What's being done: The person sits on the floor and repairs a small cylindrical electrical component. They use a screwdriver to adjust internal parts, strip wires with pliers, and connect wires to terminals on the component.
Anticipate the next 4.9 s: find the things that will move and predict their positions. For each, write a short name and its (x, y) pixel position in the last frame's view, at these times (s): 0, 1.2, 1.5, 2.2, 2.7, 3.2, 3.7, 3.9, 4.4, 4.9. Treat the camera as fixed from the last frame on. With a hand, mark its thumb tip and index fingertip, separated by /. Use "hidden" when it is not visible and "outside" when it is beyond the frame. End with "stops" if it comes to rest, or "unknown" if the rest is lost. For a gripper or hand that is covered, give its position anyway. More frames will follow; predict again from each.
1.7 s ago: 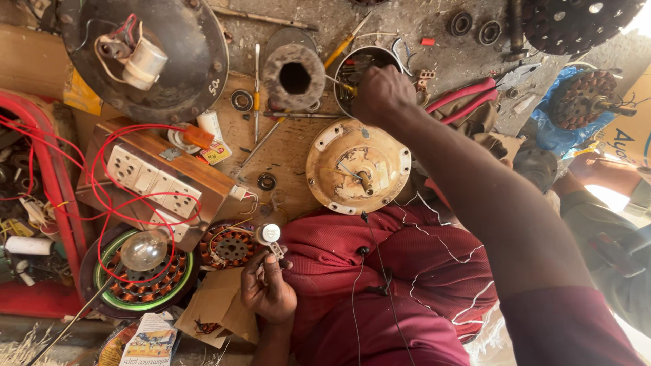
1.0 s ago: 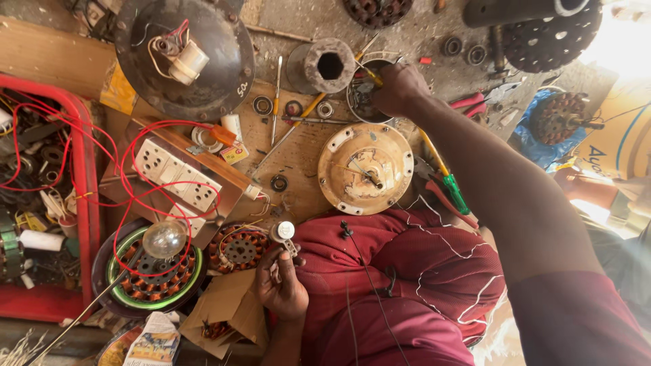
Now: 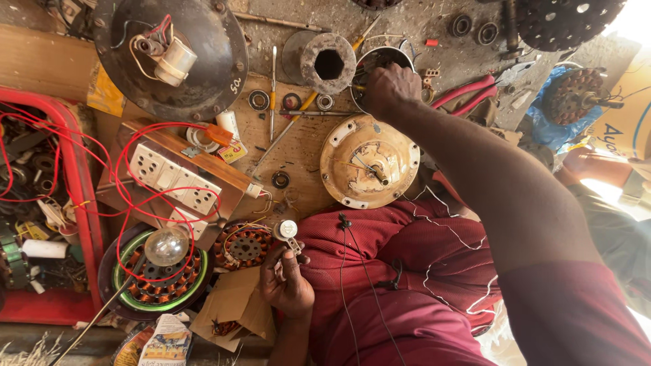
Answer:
white cylindrical capacitor with bracket: (287, 230) (331, 248) (421, 251) (452, 258) (455, 263) (430, 219) (428, 133) (420, 119) (430, 176) (420, 183)
cream round fan motor housing: (369, 163) (369, 163) (369, 163) (369, 163) (369, 163) (369, 163) (368, 156) (362, 152) (380, 200) (379, 202)
small yellow-handled screwdriver: (359, 87) (481, 212) (481, 251) (486, 263) (481, 256) (447, 212) (447, 140) (437, 129) (451, 177) (443, 185)
left hand: (288, 255)/(285, 245) (329, 278)/(328, 263) (406, 282)/(406, 267) (440, 294)/(443, 279) (437, 291)/(440, 278) (420, 239)/(422, 230) (332, 162)/(329, 155) (324, 162)/(323, 154) (346, 187)/(341, 197) (349, 186)/(335, 193)
right hand: (379, 92)/(381, 88) (449, 221)/(443, 213) (452, 264)/(449, 258) (456, 276)/(453, 267) (455, 283)/(461, 241) (424, 230)/(434, 206) (423, 142)/(435, 126) (413, 133)/(425, 118) (422, 181)/(435, 157) (417, 199)/(428, 179)

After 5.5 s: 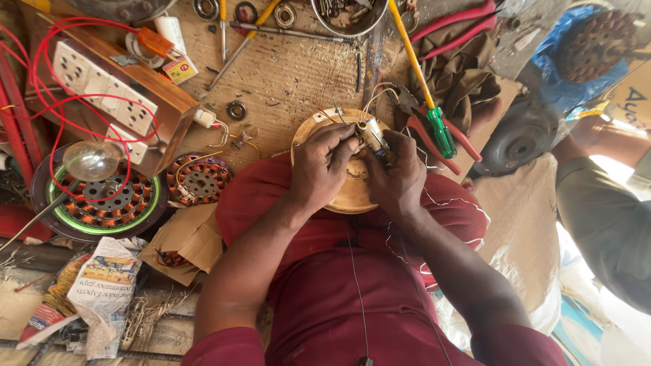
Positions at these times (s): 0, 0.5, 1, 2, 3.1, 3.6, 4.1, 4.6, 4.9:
small yellow-handled screwdriver: (399, 141) (390, 139) (389, 132) (402, 173) (389, 161) (393, 163) (401, 168) (403, 165) (391, 165)
left hand: (354, 141)/(353, 125) (359, 149)/(357, 121) (355, 144)/(354, 121) (360, 149)/(353, 128) (362, 149)/(359, 132) (361, 149)/(357, 132) (363, 151)/(357, 133) (369, 156)/(359, 124) (366, 150)/(357, 128)
right hand: (364, 151)/(388, 133) (367, 145)/(384, 124) (366, 143)/(383, 129) (401, 184)/(405, 169) (396, 167)/(396, 165) (399, 164)/(397, 165) (398, 171)/(404, 159) (399, 176)/(404, 162) (397, 170)/(399, 168)

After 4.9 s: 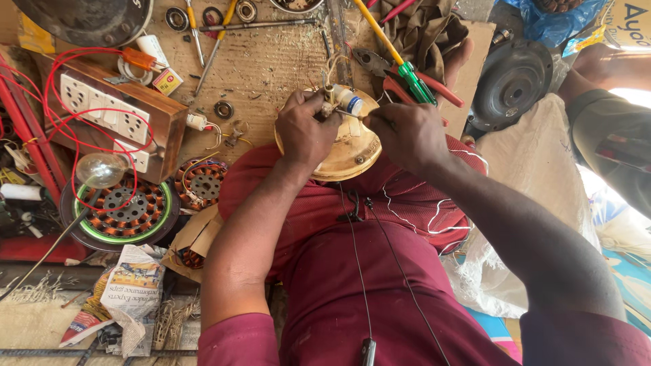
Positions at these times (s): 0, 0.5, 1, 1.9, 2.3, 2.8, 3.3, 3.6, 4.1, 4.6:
left hand: (340, 114)/(327, 95) (338, 114)/(326, 95) (338, 114)/(326, 97) (339, 115)/(326, 94) (336, 114)/(325, 95) (335, 115)/(320, 91) (327, 112)/(322, 93) stops
right hand: (368, 121)/(371, 120) (373, 121)/(376, 119) (372, 117)/(374, 128) (364, 133)/(366, 119) (365, 127)/(370, 122) (362, 130)/(360, 120) (363, 122)/(364, 120) (360, 129)/(360, 125) (362, 133)/(362, 121) (365, 117)/(367, 115)

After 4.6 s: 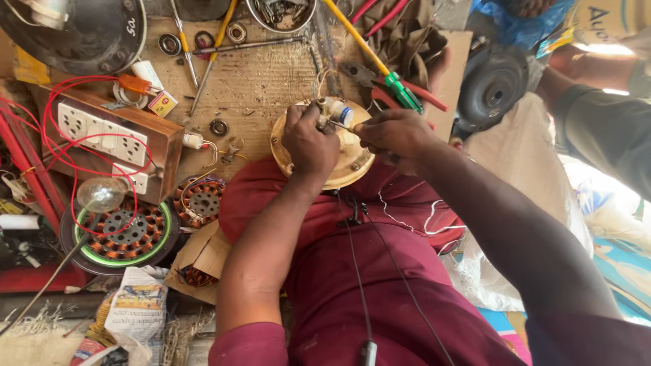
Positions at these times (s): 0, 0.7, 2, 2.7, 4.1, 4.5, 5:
white cylindrical capacitor with bracket: (339, 111) (347, 104) (328, 100) (332, 119) (316, 83) (325, 91) (321, 99)
small yellow-handled screwdriver: (352, 129) hidden (339, 120) (348, 140) hidden (341, 114) (334, 119)
left hand: (323, 122)/(319, 106) (336, 111)/(330, 92) (315, 115)/(304, 94) (321, 131)/(308, 107) (312, 99)/(295, 81) (315, 105)/(302, 87) (307, 108)/(296, 84)
right hand: (359, 128)/(360, 126) (378, 143)/(360, 126) (342, 133)/(347, 126) (354, 149)/(350, 142) (358, 128)/(349, 120) (353, 128)/(350, 121) (339, 130)/(338, 125)

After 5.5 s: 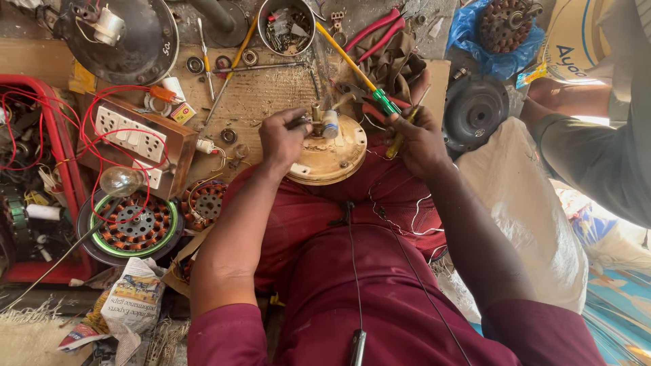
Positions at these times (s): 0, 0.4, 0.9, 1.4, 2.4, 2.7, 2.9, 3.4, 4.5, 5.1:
white cylindrical capacitor with bracket: (330, 124) (311, 131) (305, 133) (302, 127) (311, 110) (310, 114) (311, 115) (311, 115) (299, 120) (300, 113)
small yellow-handled screwdriver: (400, 136) (408, 135) (334, 129) (369, 113) (389, 107) (386, 110) (390, 106) hidden (354, 103) (390, 91)
left hand: (308, 126)/(303, 109) (300, 111)/(303, 110) (300, 111)/(307, 112) (296, 128)/(294, 117) (306, 131)/(305, 121) (307, 133)/(307, 123) (307, 129)/(307, 125) (301, 124)/(297, 128) (326, 125)/(324, 111) (321, 125)/(322, 120)
right hand: (394, 116)/(402, 112) (406, 111)/(405, 115) (330, 144)/(325, 124) (354, 128)/(356, 126) (365, 114)/(365, 121) (362, 115)/(363, 121) (366, 112)/(367, 111) (313, 134)/(315, 124) (334, 116)/(335, 111) (386, 63)/(386, 66)

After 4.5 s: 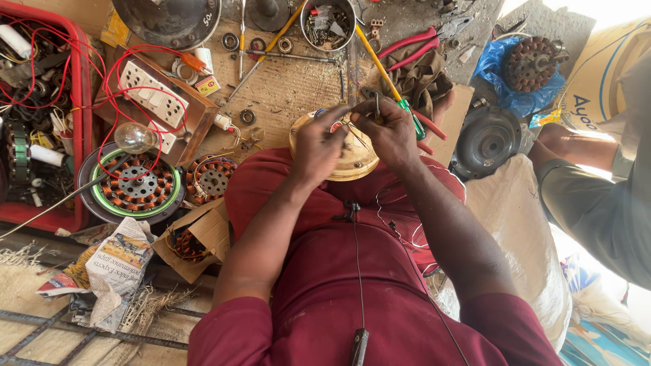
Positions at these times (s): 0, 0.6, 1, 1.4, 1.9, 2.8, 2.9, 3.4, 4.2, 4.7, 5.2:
white cylindrical capacitor with bracket: (320, 115) (322, 108) (330, 108) (322, 110) (316, 109) (324, 113) (324, 117) (327, 119) (329, 98) (328, 94) (333, 98)
small yellow-handled screwdriver: (377, 110) (414, 106) (386, 116) (362, 125) (365, 124) (384, 135) (384, 137) (382, 144) (367, 121) (360, 118) (367, 101)
left hand: (346, 126)/(347, 112) (340, 124)/(342, 120) (337, 117)/(340, 111) (331, 119)/(335, 126) (328, 126)/(329, 129) (351, 137)/(351, 138) (351, 139)/(351, 140) (356, 142)/(357, 141) (359, 120)/(361, 122) (352, 123)/(351, 125) (350, 122)/(352, 119)
right hand: (355, 119)/(357, 114) (417, 78)/(416, 81) (349, 132)/(358, 134) (347, 141)/(353, 148) (352, 146)/(357, 145) (366, 143)/(368, 142) (365, 145)/(368, 143) (365, 148)/(368, 144) (374, 126)/(374, 116) (362, 124)/(374, 114) (354, 122)/(357, 122)

